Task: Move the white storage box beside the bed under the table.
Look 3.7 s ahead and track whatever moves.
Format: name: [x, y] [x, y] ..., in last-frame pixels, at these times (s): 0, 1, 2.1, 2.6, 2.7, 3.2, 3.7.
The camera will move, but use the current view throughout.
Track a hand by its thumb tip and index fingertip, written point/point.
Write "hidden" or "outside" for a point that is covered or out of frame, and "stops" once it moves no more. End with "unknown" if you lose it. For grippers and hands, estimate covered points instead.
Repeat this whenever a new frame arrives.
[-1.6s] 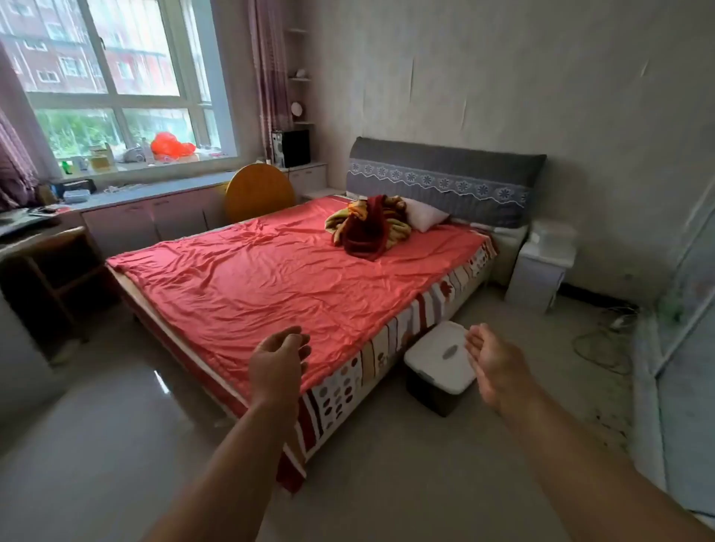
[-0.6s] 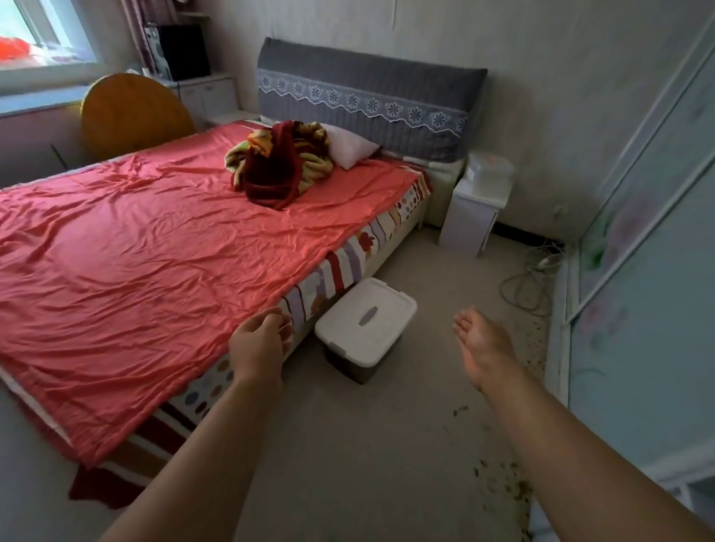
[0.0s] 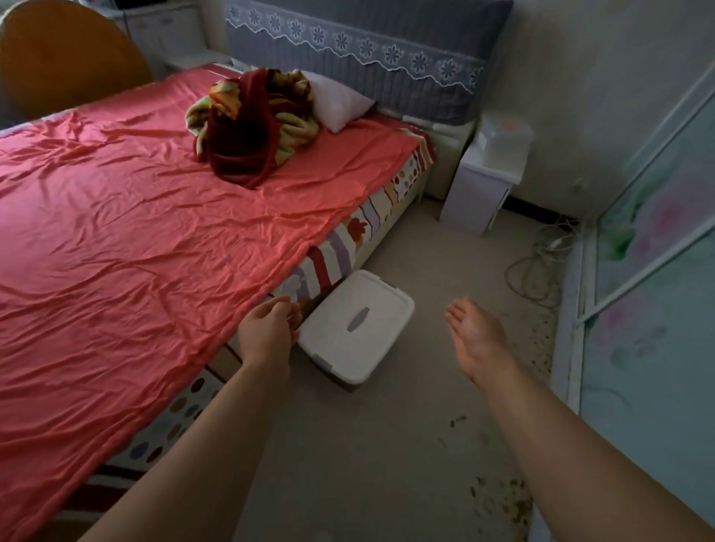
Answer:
left hand: [285, 305]/[289, 296] [335, 284]/[330, 285] [320, 346]/[316, 362] [317, 351]/[314, 370] [317, 351]/[314, 370] [313, 354]/[312, 373] [306, 342]/[303, 361]
right hand: [455, 305]/[451, 316] [413, 255]/[409, 266] [387, 294]/[398, 289] [384, 296]/[399, 293] [385, 295]/[401, 298] [384, 297]/[399, 299] [387, 284]/[404, 287]

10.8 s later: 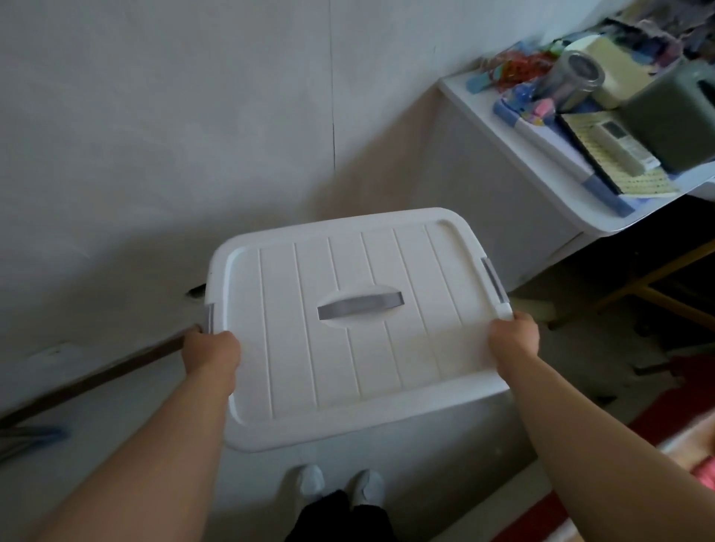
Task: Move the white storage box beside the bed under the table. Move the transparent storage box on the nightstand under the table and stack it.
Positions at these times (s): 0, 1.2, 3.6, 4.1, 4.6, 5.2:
white storage box with grey handle: [360, 317] [363, 309] hidden [371, 290] stops
left hand: [222, 342]/[207, 336] [290, 331]/[281, 332] unknown
right hand: [498, 328]/[500, 317] [440, 311]/[445, 297] unknown

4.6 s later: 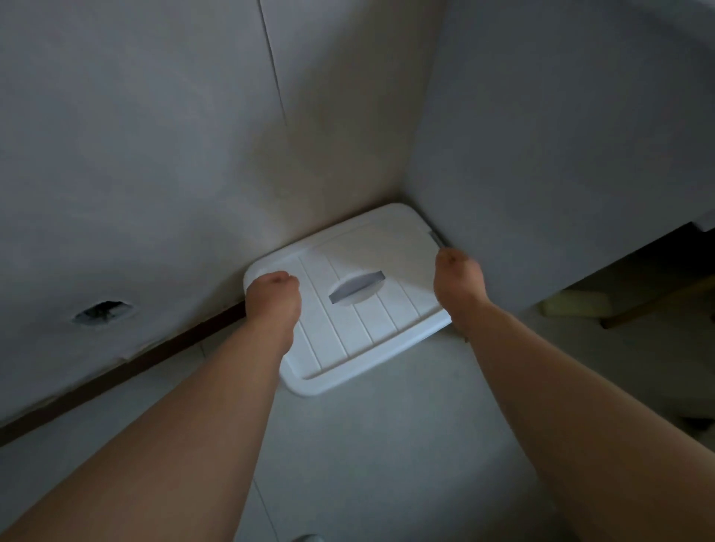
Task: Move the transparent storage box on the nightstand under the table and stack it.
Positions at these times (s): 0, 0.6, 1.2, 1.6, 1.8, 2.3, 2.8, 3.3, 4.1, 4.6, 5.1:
left hand: [296, 286]/[294, 282] outside unknown
right hand: [445, 260]/[435, 274] outside/[714, 111] unknown

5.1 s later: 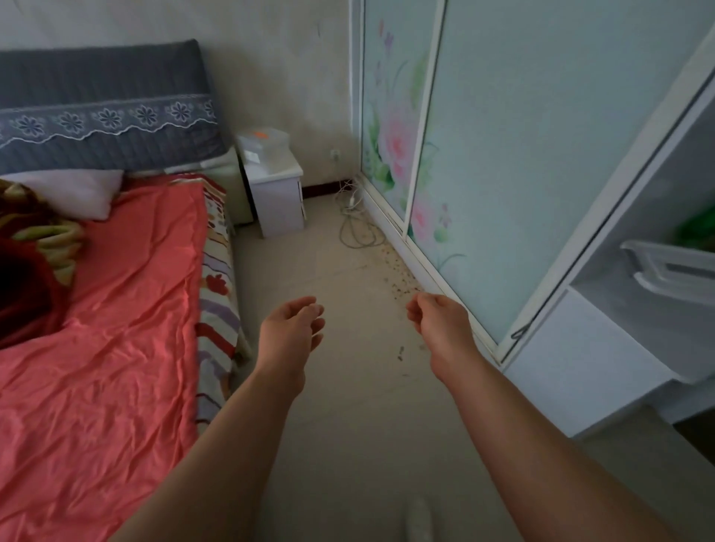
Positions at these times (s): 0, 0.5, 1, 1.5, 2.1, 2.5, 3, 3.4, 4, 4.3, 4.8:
left hand: [314, 306]/[317, 300] [344, 199]/[345, 196] [315, 153]/[317, 152] [280, 114]/[282, 112] [259, 88]/[262, 84] [243, 87]/[244, 87] [239, 94]/[240, 99] [245, 103]/[244, 106] [249, 122]/[244, 125] [249, 129]/[243, 132] [247, 132]/[239, 135]
right hand: [419, 298]/[409, 304] [412, 188]/[407, 190] [373, 145]/[369, 145] [331, 111]/[329, 109] [299, 87]/[297, 86] [282, 91]/[279, 89] [274, 104]/[272, 100] [278, 120]/[275, 121] [274, 137]/[286, 142] [275, 140]/[289, 141] [281, 138]/[294, 137]

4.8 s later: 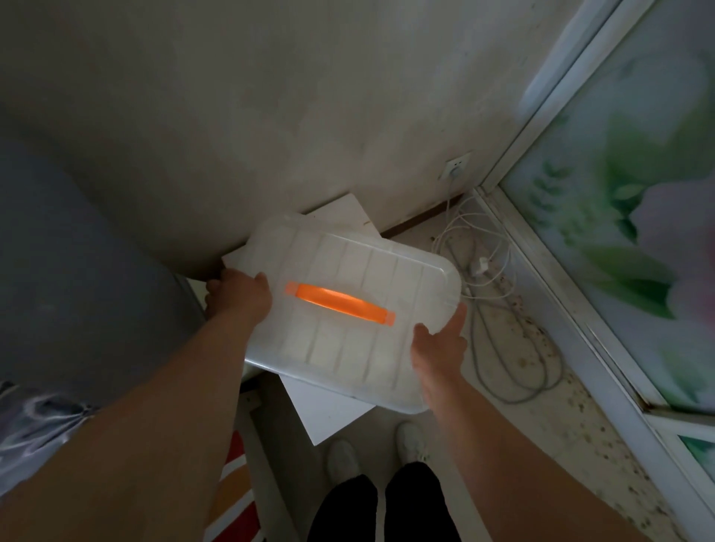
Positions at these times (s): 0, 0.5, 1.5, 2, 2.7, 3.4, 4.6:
transparent storage box with orange handle: [344, 310] [357, 284] [306, 393] outside outside hidden hidden
left hand: [260, 275]/[227, 280] [239, 265]/[209, 278] outside unknown
right hand: [421, 325]/[463, 304] [468, 285]/[485, 277] [453, 260]/[425, 246] outside unknown

